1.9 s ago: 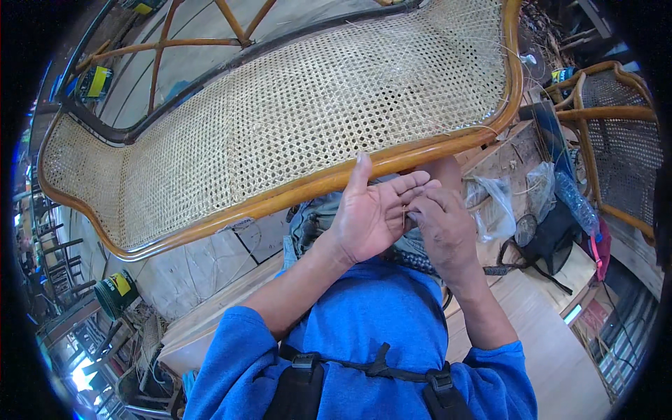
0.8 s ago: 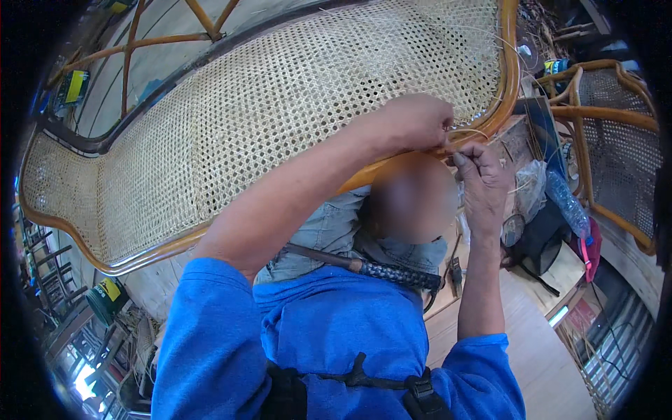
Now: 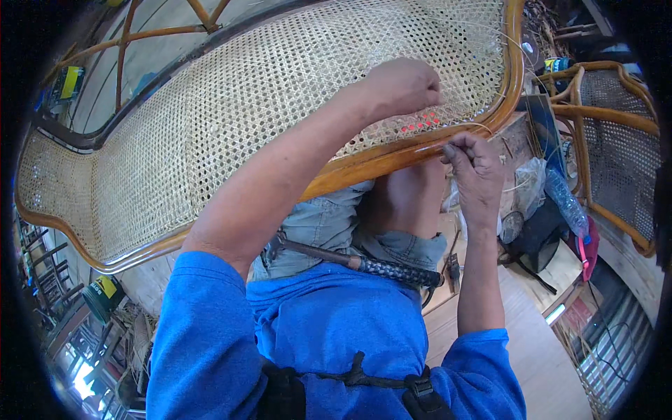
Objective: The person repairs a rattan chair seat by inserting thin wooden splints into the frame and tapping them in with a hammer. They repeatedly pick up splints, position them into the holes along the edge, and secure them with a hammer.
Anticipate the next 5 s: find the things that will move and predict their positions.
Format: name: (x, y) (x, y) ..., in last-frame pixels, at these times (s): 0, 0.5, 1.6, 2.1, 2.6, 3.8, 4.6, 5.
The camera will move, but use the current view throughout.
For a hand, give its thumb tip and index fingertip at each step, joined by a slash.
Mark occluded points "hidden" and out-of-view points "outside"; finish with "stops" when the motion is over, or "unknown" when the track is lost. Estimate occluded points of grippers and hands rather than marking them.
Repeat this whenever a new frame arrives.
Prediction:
black-handled hammer: (353, 261) (353, 261) (353, 261) (353, 261) (353, 261) (413, 248) (486, 189) (482, 181)
long rattan strand: (479, 125) (486, 130) (477, 103) (495, 128) (497, 132) (493, 116) stops
left hand: (443, 103)/(430, 96) (459, 124)/(453, 117) (455, 111)/(455, 104) (474, 129)/(473, 128) (482, 133)/(480, 133) (464, 126)/(464, 120) (468, 128)/(465, 123) (468, 130)/(465, 123)
right hand: (449, 148)/(450, 141) (436, 133)/(438, 125) (432, 133)/(432, 121) (433, 134)/(428, 124) (441, 141)/(439, 126) (421, 274)/(421, 256) (477, 201)/(484, 196) (473, 192)/(481, 180)

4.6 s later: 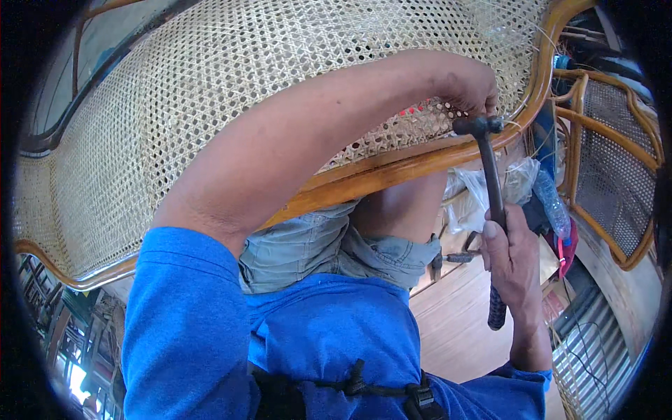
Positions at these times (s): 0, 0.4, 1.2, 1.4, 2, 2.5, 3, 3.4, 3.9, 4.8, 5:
black-handled hammer: (497, 210) (496, 204) (474, 223) (500, 160) (463, 182) (479, 162) (499, 204) (494, 208) (495, 205) (343, 271) (344, 281)
long rattan strand: (512, 124) (513, 124) (508, 134) (495, 134) (458, 163) (479, 156) (501, 143) (506, 139) stops
left hand: (480, 131)/(476, 123) (479, 133)/(475, 123) (419, 138)/(418, 127) (421, 138)/(419, 128) (413, 142)/(413, 134) (417, 142)/(419, 137) (409, 138)/(415, 130) (399, 98)/(400, 80) (399, 101)/(400, 83) (482, 74)/(463, 60) (108, 31)/(107, 15)
right hand: (487, 224)/(491, 214) (486, 216)/(493, 200) (449, 232)/(468, 209) (484, 153)/(498, 130) (445, 186)/(452, 179) (464, 165)/(470, 164) (487, 211)/(490, 203) (487, 211)/(491, 206) (487, 208)/(484, 197) (335, 283)/(335, 259) (352, 256)/(355, 237)

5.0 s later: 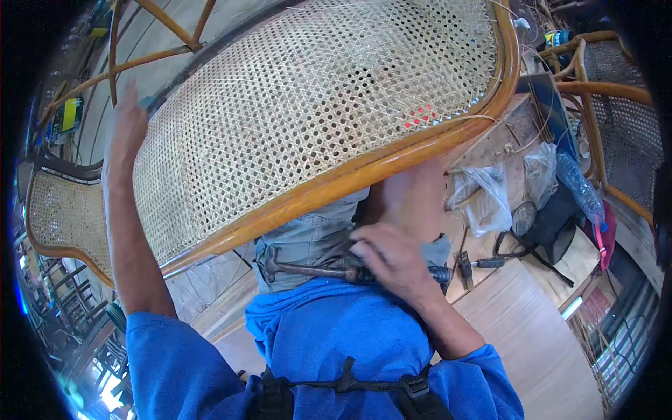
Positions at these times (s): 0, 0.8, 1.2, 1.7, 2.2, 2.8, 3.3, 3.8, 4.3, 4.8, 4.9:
thin wooden splint: hidden hidden (423, 177) (433, 161) (441, 148) (439, 130) (437, 117) hidden hidden hidden hidden
long rattan strand: (481, 117) (481, 117) (481, 117) (481, 117) (491, 114) (493, 98) (501, 99) (502, 125) (507, 129) (511, 118) (513, 129)
left hand: (154, 82)/(150, 70) (313, 115)/(394, 112) (410, 187)/(419, 189) (424, 179)/(422, 167) (457, 128)/(461, 122) (447, 119)/(454, 111) (453, 116)/(458, 113) (475, 127)/(472, 129) (483, 126)/(481, 127) stops
right hand: (357, 249)/(360, 233) (388, 173)/(386, 154) (440, 172)/(438, 162) (447, 193)/(442, 191) (449, 149)/(449, 140) (435, 133)/(432, 124) (437, 136)/(432, 125) (436, 139)/(427, 124) (442, 143)/(432, 132) (437, 133)/(431, 126) (432, 135)/(428, 130)

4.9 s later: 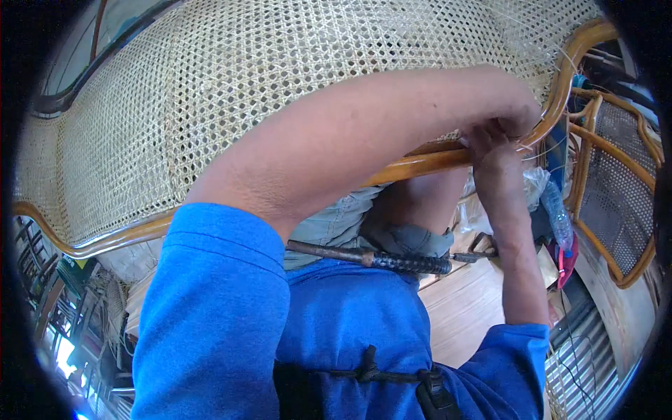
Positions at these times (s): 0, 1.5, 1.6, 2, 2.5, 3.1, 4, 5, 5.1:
black-handled hammer: (366, 257) (366, 257) (366, 257) (366, 257) (366, 257) (361, 258) (473, 217) (514, 201) (495, 204)
long rattan strand: (524, 146) (526, 146) (514, 136) (516, 133) (527, 137) (539, 142) stops
right hand: (470, 136)/(465, 128) (477, 149)/(474, 135) (477, 150)/(476, 137) (479, 149)/(476, 140) (478, 145)/(471, 136) (360, 265)/(362, 240) (467, 221)/(475, 225) (500, 212)/(506, 206) (492, 210)/(499, 207)

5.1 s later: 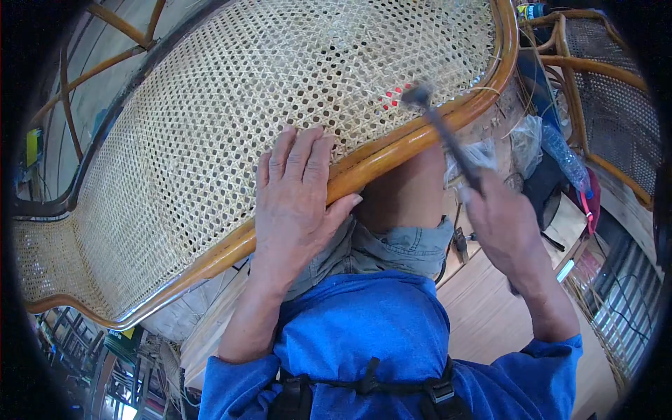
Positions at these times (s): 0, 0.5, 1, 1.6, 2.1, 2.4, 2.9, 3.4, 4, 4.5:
black-handled hammer: (472, 181) (462, 209) (361, 279) stops
woven rattan bench: (220, 134) (220, 134) (191, 147) (178, 123) (170, 123) (157, 120) (179, 121) (185, 115) (177, 127) (177, 127)
long rattan strand: (487, 88) (487, 88) (487, 88) (487, 88) (507, 143) (494, 102) (438, 115) stops
left hand: (345, 200)/(327, 137) (330, 203)/(302, 155) (193, 284)/(216, 279) (146, 264)/(151, 244) (130, 260)/(133, 245) (122, 259)/(124, 242) (128, 272)/(132, 255) (126, 275)/(132, 253) (223, 283)/(231, 274) (455, 283)/(458, 275)
right hand: (470, 189)/(480, 181) (449, 226)/(458, 214) (417, 201)/(406, 190) (444, 105)/(426, 99) (519, 118)/(510, 117) (610, 120)/(608, 115) (504, 172)/(498, 178) (478, 191)/(479, 188) (480, 196)/(478, 191) (447, 269)/(447, 249)

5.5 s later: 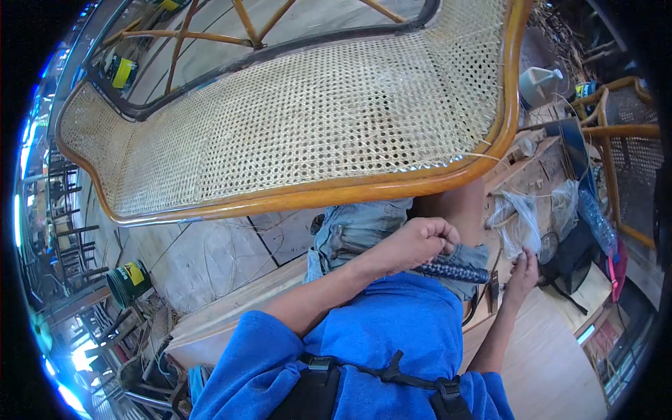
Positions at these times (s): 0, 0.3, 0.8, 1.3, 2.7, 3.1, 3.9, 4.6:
thin wooden splint: (470, 251) (464, 241) (460, 236) (455, 243) (434, 172) (422, 155) (427, 155) hidden
long rattan strand: (490, 156) (490, 156) (490, 156) (490, 156) (496, 163) (508, 150) (515, 145) (509, 167)
left hand: (446, 247)/(456, 243) (459, 239)/(460, 244) (452, 246)/(450, 236) (442, 241)/(446, 230) (445, 159)/(446, 159) (445, 153)/(448, 147) (450, 148)/(455, 147) (467, 163)/(471, 161)
right hand: (520, 257)/(522, 249) (469, 248)/(470, 242) (467, 240)/(468, 230) (462, 238)/(462, 230) (431, 186)/(432, 177) (426, 174)/(419, 166) (415, 171)/(412, 160) (418, 178)/(413, 162)

